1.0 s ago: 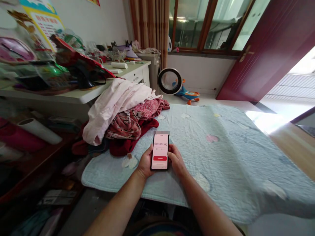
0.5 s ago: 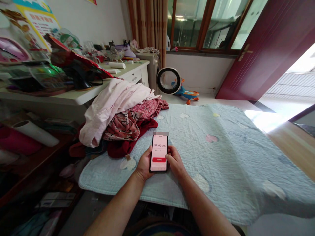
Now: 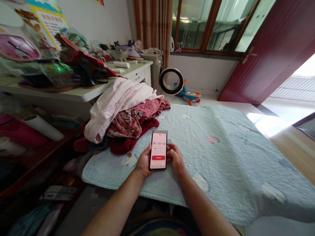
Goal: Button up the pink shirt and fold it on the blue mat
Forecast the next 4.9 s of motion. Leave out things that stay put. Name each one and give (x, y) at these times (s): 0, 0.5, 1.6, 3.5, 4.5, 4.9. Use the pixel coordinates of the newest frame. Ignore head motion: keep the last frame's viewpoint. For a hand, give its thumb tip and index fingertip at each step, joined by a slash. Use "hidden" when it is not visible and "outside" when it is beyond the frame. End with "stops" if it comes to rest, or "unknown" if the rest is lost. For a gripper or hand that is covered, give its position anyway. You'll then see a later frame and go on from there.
smartphone in pink case: (158, 151) (125, 158) (106, 160) (105, 158) (117, 151) (115, 149)
dark red garment: (128, 142) (128, 142) (121, 125) (120, 125) stops
left hand: (153, 144)/(164, 143) (120, 169)/(125, 157) (107, 152)/(116, 153) (113, 149)/(115, 148) (119, 155)/(114, 149) (120, 154)/(114, 146)
right hand: (169, 150)/(166, 146) (157, 158)/(152, 157) (128, 132)/(118, 124) stops

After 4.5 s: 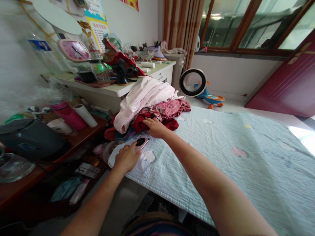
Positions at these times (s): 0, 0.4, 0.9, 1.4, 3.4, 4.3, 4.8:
smartphone in pink case: (139, 145) (137, 143) (138, 143) (133, 153) stops
pink button-up shirt: (143, 94) (143, 94) (143, 94) (143, 94) hidden (234, 172) (237, 182)
dark red garment: (144, 122) (144, 122) (143, 122) (147, 133) stops
left hand: (139, 149)/(136, 142) (140, 148)/(135, 140) (140, 148)/(135, 140) (131, 132)/(118, 122) (172, 128)/(174, 118) (192, 154)/(199, 152) (211, 186)/(214, 168)
right hand: (149, 130)/(141, 122) (150, 130)/(141, 121) (150, 131)/(141, 122) (159, 141)/(148, 129) unknown

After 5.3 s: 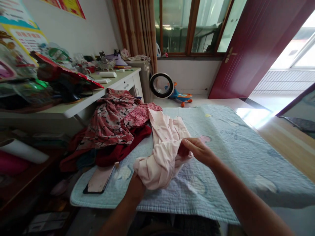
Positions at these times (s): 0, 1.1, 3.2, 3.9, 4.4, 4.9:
pink button-up shirt: (163, 151) (157, 139) (186, 137) (184, 129) (178, 141) (179, 140)
left hand: (152, 169)/(149, 156) (120, 140)/(126, 132) (166, 146)/(159, 139) (161, 123)/(162, 119) (151, 127)/(147, 129) (160, 131)/(158, 129)
right hand: (182, 141)/(179, 153) (206, 128)/(206, 128) (210, 134)/(207, 132) unknown

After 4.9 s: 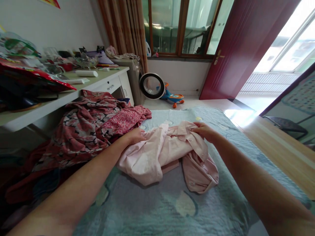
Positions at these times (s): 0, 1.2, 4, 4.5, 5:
pink button-up shirt: (167, 150) (171, 137) (164, 142) (164, 144) (164, 146)
left hand: (147, 139)/(145, 137) (160, 154)/(148, 137) unknown
right hand: (190, 131)/(189, 128) (195, 171)/(194, 154) (232, 122)/(231, 120) (180, 171)/(179, 161) unknown

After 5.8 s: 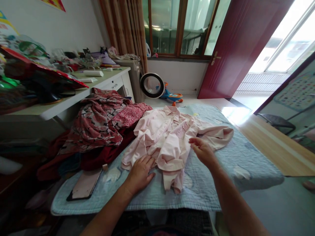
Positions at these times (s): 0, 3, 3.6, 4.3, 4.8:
pink button-up shirt: (167, 140) (173, 146) stops
left hand: (153, 174)/(158, 160) (169, 138)/(171, 136) (155, 165)/(162, 157) (165, 167)/(165, 163) (166, 157)/(165, 161)

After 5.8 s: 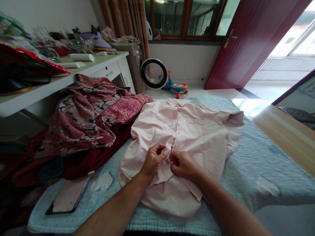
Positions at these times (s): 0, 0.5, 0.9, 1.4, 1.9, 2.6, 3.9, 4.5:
left hand: (170, 151)/(167, 150) (170, 152)/(167, 153) (166, 151)/(165, 151) (171, 156)/(173, 156) (172, 160)/(175, 157) (174, 159)/(174, 158) (174, 158)/(173, 160) (173, 158)/(169, 158)
right hand: (174, 165)/(174, 164) (188, 156)/(187, 155) (171, 163)/(171, 162) (172, 161)/(171, 159) (174, 160)/(176, 159) (173, 157)/(176, 157) (176, 158)/(176, 157) (172, 158)/(172, 150)

